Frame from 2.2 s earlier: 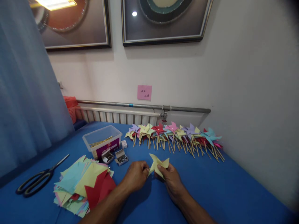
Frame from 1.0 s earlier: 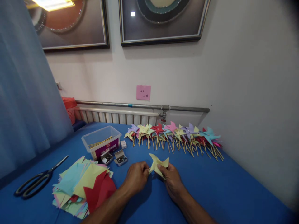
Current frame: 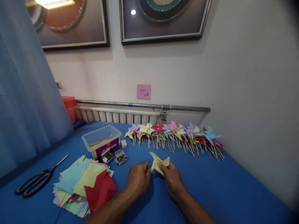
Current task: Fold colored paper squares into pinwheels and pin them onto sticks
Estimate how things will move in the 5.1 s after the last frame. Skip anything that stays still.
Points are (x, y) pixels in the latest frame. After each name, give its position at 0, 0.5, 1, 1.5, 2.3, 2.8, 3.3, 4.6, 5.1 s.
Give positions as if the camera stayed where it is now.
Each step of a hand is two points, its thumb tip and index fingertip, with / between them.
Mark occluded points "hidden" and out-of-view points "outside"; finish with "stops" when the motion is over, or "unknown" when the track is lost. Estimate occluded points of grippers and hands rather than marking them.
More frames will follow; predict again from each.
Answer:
yellow paper pinwheel on a stick: (158, 163) (158, 162) (158, 162) (159, 161) (147, 148) (147, 148) (150, 146) stops
left hand: (148, 170)/(150, 172) (149, 170)/(151, 172) (148, 170)/(151, 172) (148, 173)/(150, 176) (149, 162)/(146, 165) (150, 163)/(147, 164) (154, 167)/(150, 168) (155, 168)/(150, 170) (155, 168)/(150, 171)
right hand: (157, 163)/(158, 160) (158, 162)/(159, 159) (158, 162)/(159, 160) (160, 159)/(162, 158) (149, 177)/(149, 181) (150, 176)/(150, 181) (151, 174)/(151, 180) stops

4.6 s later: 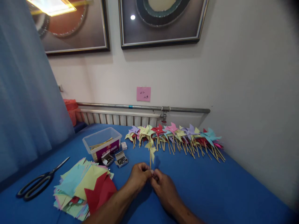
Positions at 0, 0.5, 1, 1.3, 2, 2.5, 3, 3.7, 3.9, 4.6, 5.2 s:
yellow paper pinwheel on a stick: (151, 150) (151, 149) (151, 149) (151, 149) (151, 149) (149, 149) (155, 147) (168, 129) stops
left hand: (154, 170)/(150, 172) (155, 170)/(150, 173) (154, 170)/(150, 173) (152, 171)/(149, 173) (152, 171)/(149, 174) (153, 171)/(150, 174) (152, 173)/(151, 178) (153, 179)/(154, 182) (154, 180)/(155, 182) (155, 180)/(159, 179) (153, 181)/(156, 181)
right hand: (151, 175)/(153, 182) (151, 174)/(153, 182) (151, 175)/(153, 182) (151, 174)/(153, 182) (151, 174)/(153, 181) (153, 175)/(153, 181) (158, 172)/(157, 176) (171, 145)/(169, 148) (170, 144)/(169, 147) (152, 168)/(152, 174) (155, 170)/(155, 175)

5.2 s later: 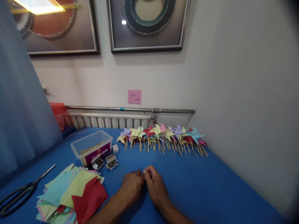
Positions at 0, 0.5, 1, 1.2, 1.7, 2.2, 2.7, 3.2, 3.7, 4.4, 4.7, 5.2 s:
red paper square: (90, 198) (90, 198) (90, 198) (90, 198) (90, 198) (93, 195) (99, 200) (140, 166) (142, 167) (143, 170) (142, 170) (141, 169)
left hand: (143, 180)/(145, 181) (138, 209)/(139, 211) (83, 207)/(84, 199) (84, 196)/(83, 186) (89, 188)/(92, 178) (87, 205)/(93, 194) (87, 209)/(95, 204) (132, 161)/(130, 164) (142, 163)/(140, 164) (144, 166)/(143, 166) stops
right hand: (144, 169)/(144, 175) (144, 169)/(144, 175) (142, 170)/(143, 176) (142, 170)/(143, 176) (142, 170)/(143, 176) (142, 170)/(143, 176) (142, 170)/(143, 177) (151, 160)/(140, 162) (149, 161)/(144, 164) (147, 162)/(143, 166) (147, 163)/(144, 165) (146, 163)/(148, 169)

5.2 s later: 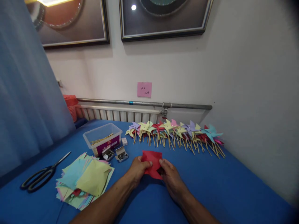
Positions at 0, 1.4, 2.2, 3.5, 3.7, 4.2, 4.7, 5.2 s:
red paper square: (152, 164) (151, 163) (152, 164) (155, 167) (155, 166) (156, 167) (158, 167) (159, 168)
left hand: (155, 163)/(153, 163) (151, 162)/(151, 162) (153, 163)/(152, 163) (157, 164)/(156, 163) (152, 158)/(147, 160) (151, 159)/(148, 159) (150, 163)/(152, 162) (149, 164)/(154, 164)
right hand: (158, 159)/(159, 164) (153, 165)/(154, 161) (154, 164)/(151, 164) (156, 161)/(152, 160) (156, 160)/(153, 160) unknown

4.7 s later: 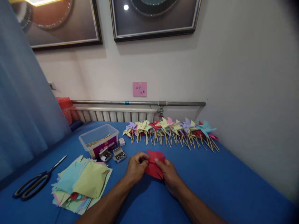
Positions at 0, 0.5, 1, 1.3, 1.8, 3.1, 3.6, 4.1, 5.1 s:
red paper square: (155, 164) (156, 165) (155, 164) (153, 164) (153, 165) (151, 164) (151, 165) (150, 165) (151, 170)
left hand: (147, 162)/(150, 160) (146, 162)/(152, 162) (148, 159)/(150, 158) (151, 158)/(148, 162) (151, 161)/(147, 164) (151, 161)/(146, 163) (151, 162)/(147, 163) (150, 163)/(146, 163) (150, 166)/(148, 166)

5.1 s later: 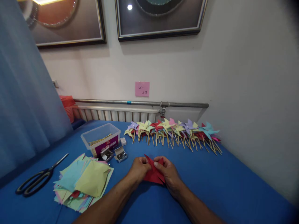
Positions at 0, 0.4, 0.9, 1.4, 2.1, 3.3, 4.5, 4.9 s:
right hand: (154, 161)/(156, 160) (153, 163)/(154, 161) (155, 159)/(155, 163) (152, 162)/(152, 159) (155, 160)/(154, 159) (162, 155)/(158, 152) (154, 160)/(155, 167) (153, 161)/(156, 162)

